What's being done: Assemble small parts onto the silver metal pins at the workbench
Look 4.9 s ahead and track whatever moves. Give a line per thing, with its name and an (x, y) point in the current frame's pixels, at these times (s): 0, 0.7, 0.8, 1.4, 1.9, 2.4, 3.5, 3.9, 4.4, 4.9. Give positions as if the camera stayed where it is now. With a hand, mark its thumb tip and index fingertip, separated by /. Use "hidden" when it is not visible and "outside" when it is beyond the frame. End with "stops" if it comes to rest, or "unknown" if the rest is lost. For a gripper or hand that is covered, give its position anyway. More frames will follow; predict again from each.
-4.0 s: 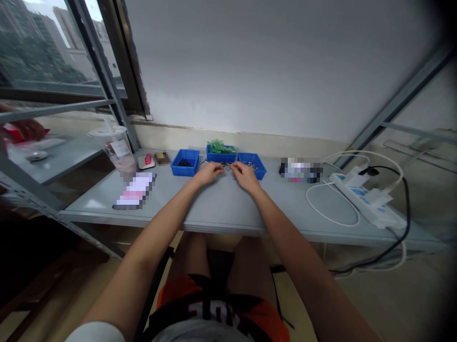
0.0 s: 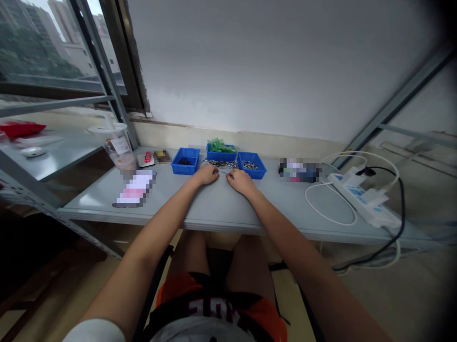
left hand: (218, 176)/(219, 173) (222, 169)/(223, 171) (225, 168)/(225, 170) (224, 170)/(224, 170) (225, 171)/(225, 173) (227, 166)/(227, 168) (225, 169)/(224, 169) (226, 171)/(226, 172) (222, 166)/(223, 168) (222, 166)/(221, 168)
right hand: (227, 175)/(227, 178) (228, 173)/(224, 175) (228, 174)/(223, 175) (228, 170)/(225, 168) (231, 167)/(228, 169) (228, 172)/(225, 177) (229, 170)/(226, 171) (229, 170)/(226, 173) stops

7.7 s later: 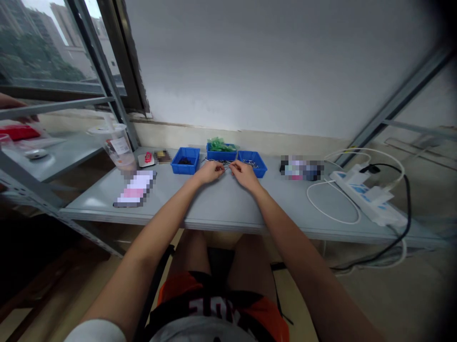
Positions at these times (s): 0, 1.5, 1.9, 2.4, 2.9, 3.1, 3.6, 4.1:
silver metal pin: (228, 164) (229, 164) (231, 164) (225, 165) (241, 159) hidden hidden hidden
right hand: (230, 166)/(229, 169) (231, 166)/(229, 168) (231, 164)/(232, 171) (231, 170)/(228, 169) (239, 160)/(245, 149) (232, 167)/(229, 161) (223, 175)/(221, 170) (224, 174)/(220, 171)

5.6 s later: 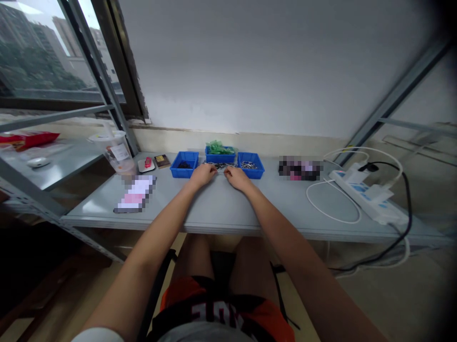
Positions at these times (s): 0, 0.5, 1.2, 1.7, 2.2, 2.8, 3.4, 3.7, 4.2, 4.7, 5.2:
silver metal pin: (223, 171) (222, 169) (222, 167) (223, 167) (222, 167) (221, 167) (222, 167) (223, 168) (224, 164) (223, 161) (223, 166)
left hand: (216, 172)/(217, 172) (223, 170)/(225, 170) (222, 169)/(223, 169) (221, 169)/(222, 170) (222, 168)/(222, 169) (220, 170)/(221, 170) (219, 165)/(220, 166) (222, 166)/(223, 167) (222, 169)/(224, 171) (219, 162)/(221, 163) (221, 162)/(223, 164)
right hand: (226, 173)/(223, 174) (222, 173)/(220, 173) (224, 168)/(222, 168) (225, 167)/(222, 169) (223, 170)/(221, 172) (224, 167)/(222, 171) (225, 169)/(222, 171) (223, 172)/(219, 174) (227, 161)/(224, 162) (229, 160)/(225, 161) (224, 169)/(221, 170)

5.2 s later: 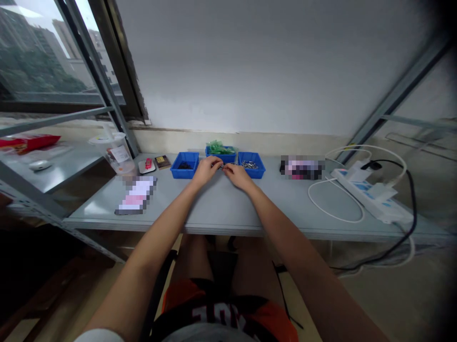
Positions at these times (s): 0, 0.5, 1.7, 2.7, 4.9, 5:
left hand: (221, 163)/(223, 164) (221, 169)/(223, 170) (217, 163)/(219, 163) (216, 162)/(219, 165) (222, 195)/(226, 189) (217, 191)/(221, 185)
right hand: (224, 170)/(221, 171) (228, 161)/(225, 162) (227, 166)/(224, 167) (225, 169)/(223, 166) (220, 180)/(219, 177) (221, 178)/(219, 176)

